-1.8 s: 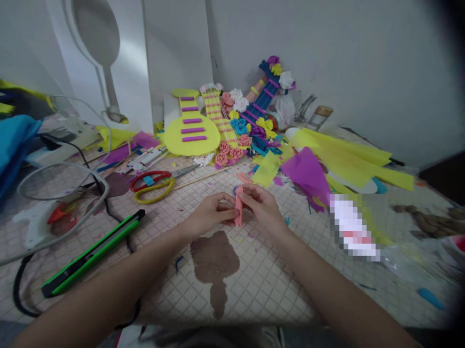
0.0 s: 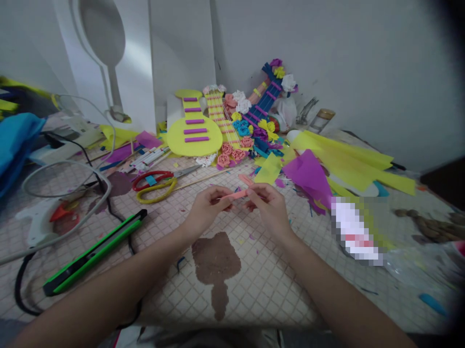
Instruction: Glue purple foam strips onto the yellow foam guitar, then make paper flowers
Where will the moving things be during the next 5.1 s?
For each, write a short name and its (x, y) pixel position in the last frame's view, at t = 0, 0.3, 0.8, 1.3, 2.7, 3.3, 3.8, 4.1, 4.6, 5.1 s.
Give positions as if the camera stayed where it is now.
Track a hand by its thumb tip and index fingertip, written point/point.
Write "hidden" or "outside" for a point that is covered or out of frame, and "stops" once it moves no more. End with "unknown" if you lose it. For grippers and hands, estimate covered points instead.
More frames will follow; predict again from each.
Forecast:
small pink paper strip: (237, 195) (237, 194) (235, 194) (237, 195) (227, 200) (168, 212) (183, 206) (183, 209) (184, 213) (184, 213)
green utility knife: (97, 252) (97, 252) (97, 252) (97, 252) (97, 252) (89, 248) (154, 233) (157, 229) (153, 231) (153, 231)
purple paper sheet: (309, 178) (309, 178) (309, 178) (309, 178) (309, 178) (309, 178) (309, 178) (309, 178) (308, 167) (350, 152)
left hand: (236, 198)/(233, 197) (234, 197)/(231, 196) (233, 197)/(231, 195) (234, 198)/(230, 197) (208, 196)/(210, 192) (123, 227)/(127, 214) (172, 208)/(174, 198) (174, 210)/(172, 206) (244, 205)/(248, 196) (254, 209)/(261, 197)
right hand: (248, 190)/(250, 190) (245, 194)/(248, 189) (246, 192)/(248, 192) (243, 197)/(249, 194) (236, 205)/(237, 203) (175, 212)/(174, 212) (180, 213)/(175, 212) (183, 212)/(181, 214) (300, 177)/(307, 157) (357, 154)/(349, 153)

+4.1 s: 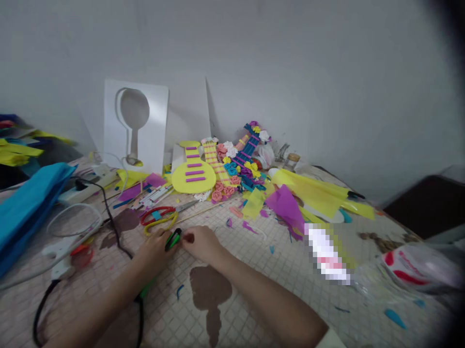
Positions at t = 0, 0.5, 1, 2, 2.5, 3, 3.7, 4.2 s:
purple paper sheet: (286, 207) (281, 200) (296, 194) (318, 208) (300, 210) stops
left hand: (177, 240)/(174, 237) (233, 233)/(236, 226) (241, 236)/(246, 227) (239, 232)/(237, 225) (242, 240)/(243, 235) (244, 246)/(248, 242) (245, 249)/(250, 246) (240, 230)/(246, 230)
right hand: (185, 241)/(182, 244) (279, 209)/(283, 192) (310, 191)/(307, 190) (321, 196)/(330, 188) (289, 181)/(287, 184) (254, 215)/(254, 203) (250, 216)/(251, 212) (265, 201)/(262, 199)

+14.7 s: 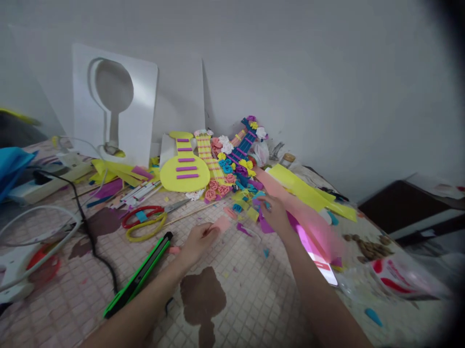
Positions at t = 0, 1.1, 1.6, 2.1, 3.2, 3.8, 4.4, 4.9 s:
large pink paper sheet: (302, 217) (302, 217) (302, 217) (302, 217) (302, 217) (302, 217) (302, 217) (285, 203)
small pink paper piece: (222, 224) (226, 229) (225, 228) (224, 229) (228, 228) (227, 234) (227, 226) (232, 234)
left hand: (219, 230)/(211, 241) (224, 232)/(216, 243) (219, 229)/(215, 239) (221, 229)/(217, 239) (224, 230)/(220, 224) (227, 235)/(224, 232) (221, 229)/(217, 226) (228, 235)/(223, 233)
right hand: (263, 203)/(258, 198) (254, 190)/(256, 193) (263, 189)/(263, 185) (228, 228)/(230, 236) (234, 231)/(237, 222) (230, 234)/(233, 228) (253, 222)/(252, 219) (303, 220)/(304, 221)

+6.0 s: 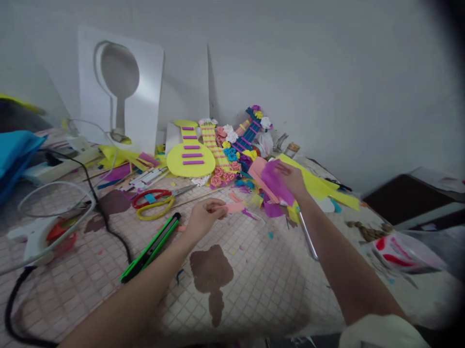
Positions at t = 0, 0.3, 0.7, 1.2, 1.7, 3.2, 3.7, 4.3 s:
purple paper sheet: (276, 181) (274, 193) stops
small pink paper piece: (235, 207) (234, 206) (233, 209) (232, 226) (236, 213) (237, 217) (236, 216) (233, 226)
left hand: (229, 208)/(227, 207) (228, 208)/(226, 206) (229, 210)/(226, 209) (243, 220)/(241, 223) (241, 224)/(237, 216) (236, 220)/(237, 222) stops
right hand: (279, 171)/(276, 165) (255, 181)/(250, 185) (236, 209)/(235, 210) (241, 218)/(238, 213) (239, 212)/(240, 212) (285, 206)/(283, 207) (280, 199)/(278, 193) (236, 217)/(238, 224)

